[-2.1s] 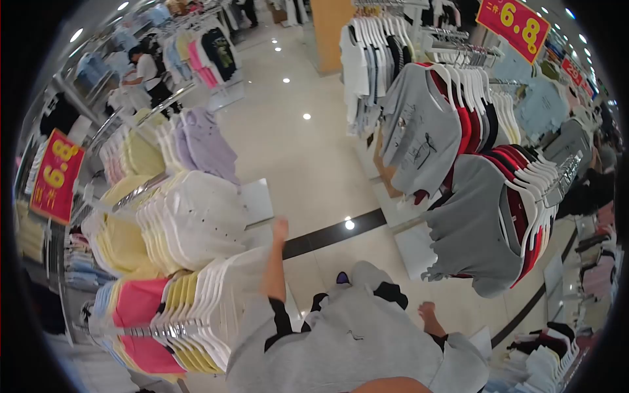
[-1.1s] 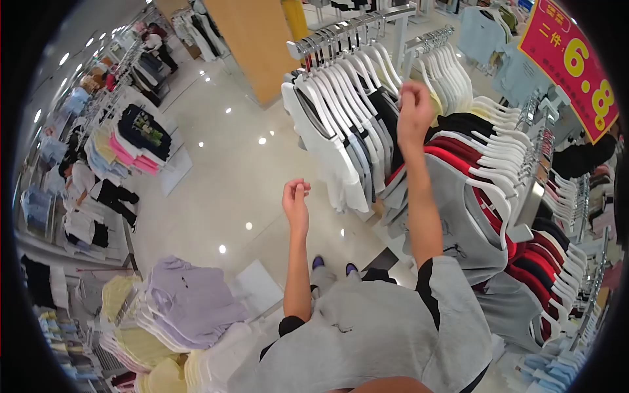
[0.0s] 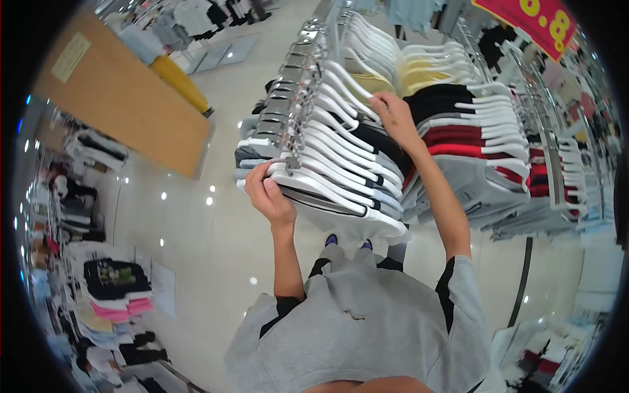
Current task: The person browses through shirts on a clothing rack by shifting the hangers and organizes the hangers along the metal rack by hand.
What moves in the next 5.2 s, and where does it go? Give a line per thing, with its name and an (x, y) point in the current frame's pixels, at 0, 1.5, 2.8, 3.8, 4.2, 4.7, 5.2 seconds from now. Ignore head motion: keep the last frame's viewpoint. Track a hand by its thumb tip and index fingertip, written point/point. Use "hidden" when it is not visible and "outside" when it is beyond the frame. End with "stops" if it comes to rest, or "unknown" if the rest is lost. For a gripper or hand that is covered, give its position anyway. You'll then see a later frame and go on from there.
pale yellow T-shirt on white hanger: (359, 86) (305, 67) (284, 46) stops
black striped T-shirt on white hanger: (349, 113) (349, 113) (319, 76) (296, 58) stops
black T-shirt on white hanger: (349, 131) (349, 131) (349, 131) (306, 80) (295, 73) stops
gray black-collared T-shirt on white hanger: hidden (295, 112) (295, 112) (295, 112) (300, 103) (305, 91) (293, 88)
left hand: (269, 179)/(268, 164) (299, 82)/(300, 79) (298, 70)/(299, 78) (294, 78)/(292, 84) (282, 93)/(285, 83) (293, 97)/(295, 92) (281, 122)/(286, 124)
right hand: (374, 100)/(373, 99) (346, 72)/(340, 77) (347, 88)/(346, 93) (346, 93)/(348, 95) (355, 101)/(354, 93) (343, 112)/(341, 106) (343, 142)/(339, 139)

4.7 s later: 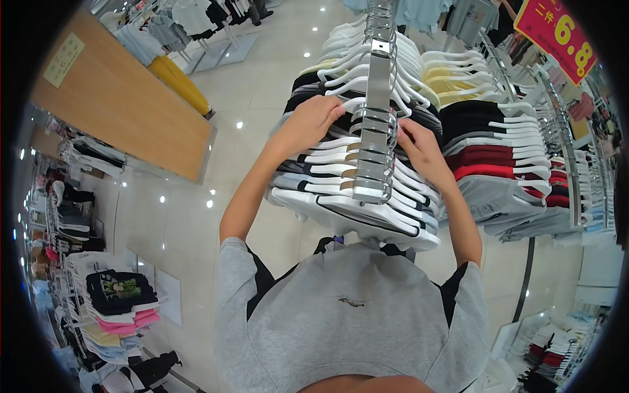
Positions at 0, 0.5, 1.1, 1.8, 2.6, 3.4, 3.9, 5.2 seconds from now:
light gray T-shirt on white hanger: (342, 143) (347, 142) (343, 118) stops
white T-shirt on white hanger: (339, 155) (339, 155) (345, 151) (339, 134) stops
white black-collared T-shirt on white hanger: (335, 161) (335, 161) (335, 161) (341, 159) (336, 148) stops
left hand: (342, 111)/(342, 105) (333, 141)/(334, 142) (331, 143)/(331, 139) (328, 158)/(328, 153) (325, 173)/(325, 165) (311, 131)/(314, 124) (360, 67)/(359, 62) (369, 22)/(366, 20)
right hand: (397, 132)/(392, 124) (401, 167)/(392, 162) (401, 173)/(397, 160) (399, 186)/(397, 174) (400, 195)/(396, 181) (410, 152)/(410, 140) (398, 66)/(396, 60) (394, 32)/(393, 24)

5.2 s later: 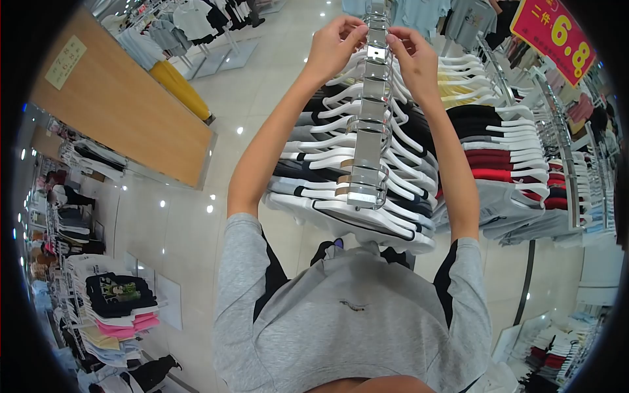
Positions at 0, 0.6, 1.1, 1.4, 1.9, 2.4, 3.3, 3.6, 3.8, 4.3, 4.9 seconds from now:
pale yellow T-shirt on white hanger: (366, 58) hidden hidden hidden hidden (349, 64) stops
gray black-collared T-shirt on white hanger: (343, 110) (343, 110) (343, 110) (346, 106) (352, 100) hidden hidden hidden hidden hidden hidden
light gray T-shirt on white hanger: (339, 125) (339, 125) (339, 125) (342, 123) (348, 121) (353, 118) (350, 132) (349, 137) (352, 126) hidden hidden
white T-shirt on white hanger: (335, 141) (335, 141) (335, 141) (335, 141) (335, 141) (335, 141) (335, 141) (335, 141) (335, 141) (346, 141) (348, 138)
left hand: (366, 29)/(363, 27) (357, 45)/(355, 42) (360, 55)/(361, 56) (349, 81)/(347, 75) (360, 70)/(358, 68) (353, 96)/(351, 85) (355, 122)/(352, 107) (357, 111)/(360, 104) (360, 89)/(358, 85) (353, 122)/(350, 113) (355, 117)/(348, 107)
right hand: (390, 39)/(390, 31) (394, 59)/(396, 52) (393, 69)/(393, 58) (398, 106)/(403, 85) (392, 85)/(392, 71) (393, 111)/(397, 91) (399, 127)/(400, 113) (397, 124)/(391, 113) (393, 103)/(389, 92) (384, 138)/(387, 123) (385, 126)/(390, 113)

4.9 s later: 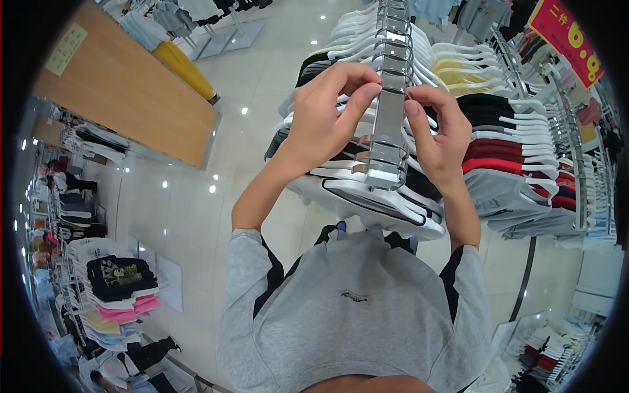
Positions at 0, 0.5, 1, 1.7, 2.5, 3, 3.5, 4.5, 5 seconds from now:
gray printed T-shirt on white hanger: (506, 186) (506, 186) (506, 186) (506, 186) (506, 186) (506, 186) (506, 186) (539, 201) (520, 226)
white T-shirt on white hanger: (366, 115) (398, 140) stops
white black-collared T-shirt on white hanger: hidden (362, 146) (365, 131) hidden hidden hidden (393, 153) stops
charcoal T-shirt on white hanger: hidden hidden hidden (361, 149) hidden hidden (388, 165) stops
left hand: (374, 93)/(367, 82) (361, 141)/(360, 133) (367, 113)/(359, 101) (364, 127)/(359, 116) (352, 125)/(353, 98) (371, 74)/(372, 42) (281, 237)/(303, 231) (509, 228)/(507, 229) (509, 241)/(506, 248)
right hand: (405, 105)/(411, 91) (403, 163)/(405, 139) (408, 127)/(414, 108) (406, 150)/(409, 132) (422, 154)/(439, 106) (418, 89)/(415, 50) (462, 216)/(461, 201) (558, 209)/(550, 185) (547, 204)/(541, 190)

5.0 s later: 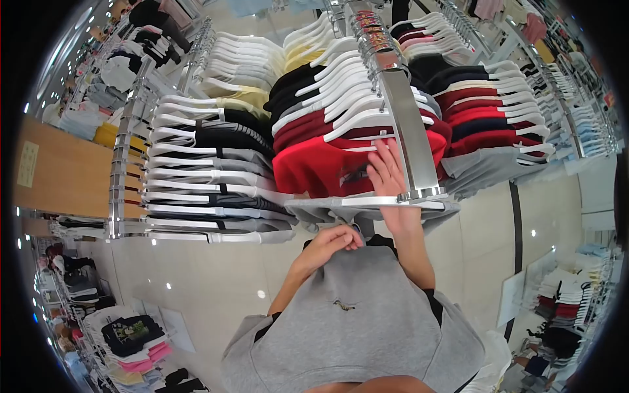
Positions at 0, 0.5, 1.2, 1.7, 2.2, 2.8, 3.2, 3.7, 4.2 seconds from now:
bright red T-shirt on white hanger: (339, 157) (346, 171) (351, 187) stops
maroon lettered T-shirt on white hanger: (331, 130) (331, 130) (331, 130) (331, 130) (350, 136) (351, 161) stops
left hand: (351, 234)/(358, 242) (328, 238)/(340, 234) (318, 227)/(328, 220) (308, 176)/(307, 161) (335, 148)/(335, 129) (331, 174)/(328, 163) stops
right hand: (402, 165)/(387, 148) (392, 159)/(381, 144) (397, 184)/(383, 173) (398, 179)/(385, 168) (374, 224)/(368, 221) (375, 224)/(369, 221) (374, 222)/(368, 218) (374, 218)/(366, 216) (371, 215)/(361, 214)

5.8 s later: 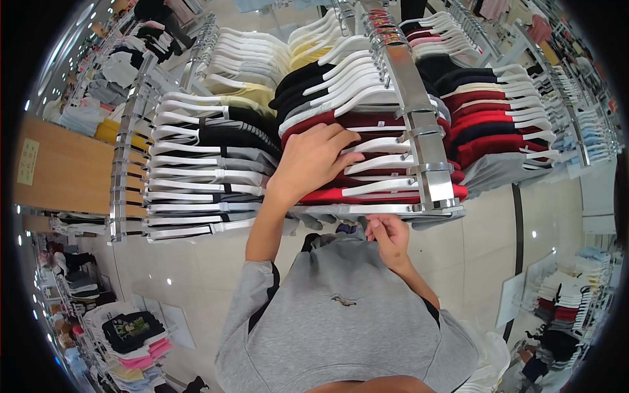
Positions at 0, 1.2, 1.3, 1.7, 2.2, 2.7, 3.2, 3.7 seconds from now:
maroon T-shirt on white hanger: (349, 114) (349, 114) (349, 114) (356, 109) (365, 121) (368, 119) (370, 120) (357, 128)
left hand: (358, 158)/(354, 140) (362, 140)/(355, 126) (358, 119)/(351, 101) (353, 113)/(353, 100) (365, 127)/(354, 118) (368, 127)/(364, 113) (374, 129)/(367, 116) (361, 101)/(353, 88)
right hand: (374, 221)/(367, 218) (374, 219)/(367, 216) (374, 219)/(367, 216) (372, 223)/(367, 219) (429, 210)/(440, 186) (395, 210)/(414, 176) (394, 218)/(416, 177) (396, 212)/(412, 180)

